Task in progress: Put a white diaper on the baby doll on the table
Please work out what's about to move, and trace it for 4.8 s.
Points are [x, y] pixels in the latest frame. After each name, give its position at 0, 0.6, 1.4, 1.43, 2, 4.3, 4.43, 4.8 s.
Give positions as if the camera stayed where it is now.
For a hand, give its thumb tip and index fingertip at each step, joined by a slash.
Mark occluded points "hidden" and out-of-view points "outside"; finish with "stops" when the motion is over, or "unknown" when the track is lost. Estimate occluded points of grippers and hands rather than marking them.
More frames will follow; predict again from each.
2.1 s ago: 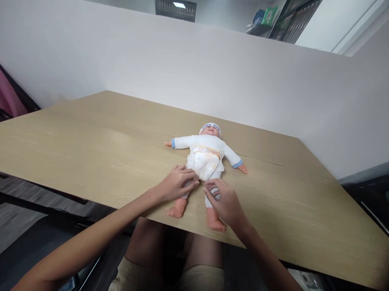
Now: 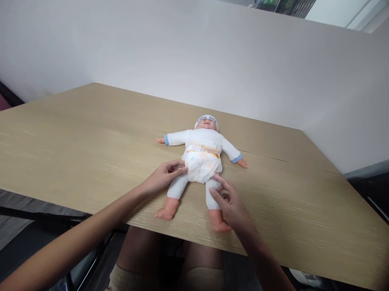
baby doll in white outfit: [203, 146] [203, 147] outside outside outside outside outside outside
white diaper with orange print: [202, 164] [204, 163] outside outside outside hidden [210, 275] [208, 267]
left hand: [190, 168]/[191, 168] [185, 142]/[185, 133] outside outside outside outside outside outside
right hand: [211, 187]/[212, 178] [224, 151]/[228, 148] outside/[198, 283] outside/[193, 287] outside unknown

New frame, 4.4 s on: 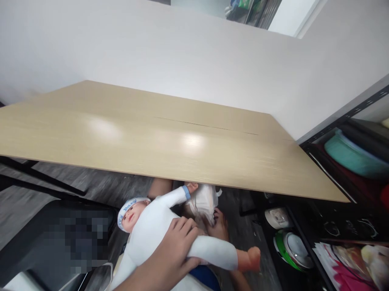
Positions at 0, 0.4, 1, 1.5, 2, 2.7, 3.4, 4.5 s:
baby doll in white outfit: [158, 238] [156, 236] [153, 234] [153, 241] [177, 236] [196, 192] [194, 144] [196, 126]
white diaper with orange print: [205, 207] [203, 203] [196, 185] stops
left hand: [204, 257]/[203, 241] [204, 257]/[203, 238] [203, 276]/[203, 243] unknown
right hand: [203, 214]/[210, 206] [192, 204]/[198, 192] [178, 205]/[171, 191] [166, 210]/[165, 208] [204, 210]/[196, 200] [224, 175]/[224, 174] [214, 141]/[217, 140] [215, 128]/[218, 124]

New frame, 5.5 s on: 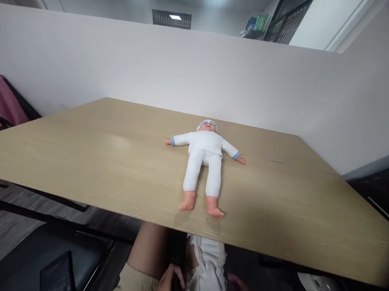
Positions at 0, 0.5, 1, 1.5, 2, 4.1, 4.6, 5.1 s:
baby doll in white outfit: [205, 147] [205, 147] [205, 147] [205, 147] [205, 147] [198, 133] [202, 138] [203, 149]
white diaper with orange print: [208, 264] outside hidden outside [189, 284] hidden hidden [198, 181]

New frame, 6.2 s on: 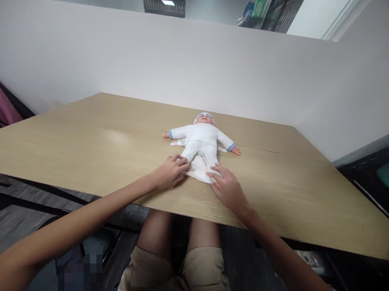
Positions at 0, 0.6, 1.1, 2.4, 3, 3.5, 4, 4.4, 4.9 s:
white diaper with orange print: [199, 167] [205, 144] [203, 153] [203, 157] [201, 157] [202, 153] [197, 154] stops
left hand: [185, 174]/[187, 173] [198, 126]/[198, 127] [197, 136]/[195, 140] [218, 156]/[216, 143] [217, 156]/[215, 143] [191, 140]/[192, 136] [181, 151]/[176, 151] [177, 149]/[174, 148] [177, 150]/[175, 148]
right hand: [212, 180]/[207, 175] [217, 132]/[215, 134] [215, 140]/[214, 146] [227, 150]/[229, 158] [216, 149]/[214, 145] [216, 153]/[211, 143] [191, 143]/[191, 140] [188, 145]/[189, 138] [191, 137]/[187, 132]

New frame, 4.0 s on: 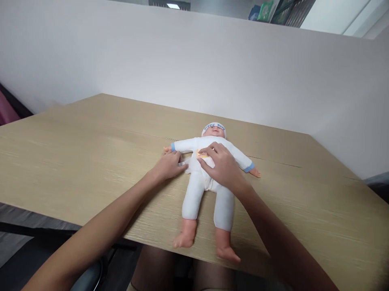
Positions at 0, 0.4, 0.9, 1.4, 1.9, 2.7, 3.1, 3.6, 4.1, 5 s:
left hand: [187, 164]/[181, 163] [182, 161]/[178, 160] [182, 162]/[179, 159] [183, 161]/[174, 165] [209, 146]/[203, 157] [200, 151]/[195, 151] [209, 181]/[206, 182] [210, 187]/[199, 181] [207, 177]/[199, 178] [206, 175]/[194, 167]
right hand: [201, 158]/[200, 154] [196, 159]/[197, 151] [200, 150]/[195, 143] [196, 158]/[199, 157] [200, 156]/[198, 140] [211, 153]/[206, 137] [216, 180]/[215, 176] [215, 186]/[218, 189] [214, 181]/[214, 180] [218, 175]/[227, 173]

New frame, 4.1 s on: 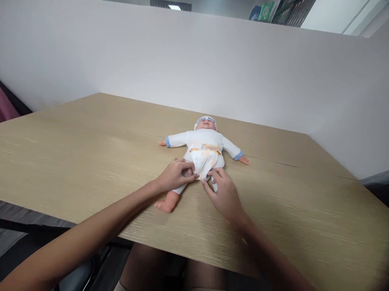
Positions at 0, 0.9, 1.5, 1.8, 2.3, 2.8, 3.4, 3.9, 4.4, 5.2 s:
baby doll in white outfit: [204, 146] [204, 146] [204, 146] [204, 146] [204, 146] [204, 146] [204, 146] [205, 148] [205, 147] [204, 158]
white diaper with orange print: [204, 161] [205, 162] [205, 163] [205, 164] [204, 164] [205, 163] [204, 162] [206, 162] [206, 162] [203, 174]
left hand: [199, 175]/[191, 176] [198, 172]/[186, 164] [198, 172]/[191, 162] [198, 173]/[192, 166] [198, 173]/[191, 174] [196, 164]/[195, 169] [192, 161]/[189, 163] [183, 147]/[180, 135] [184, 142]/[184, 136] [180, 151]/[179, 146]
right hand: [206, 179]/[206, 178] [209, 173]/[219, 171] [209, 173]/[214, 175] [209, 173]/[211, 177] [208, 175]/[211, 177] [210, 173]/[212, 174] [220, 167]/[219, 174] [229, 155]/[236, 145] [225, 148]/[229, 146] [226, 157]/[229, 155]

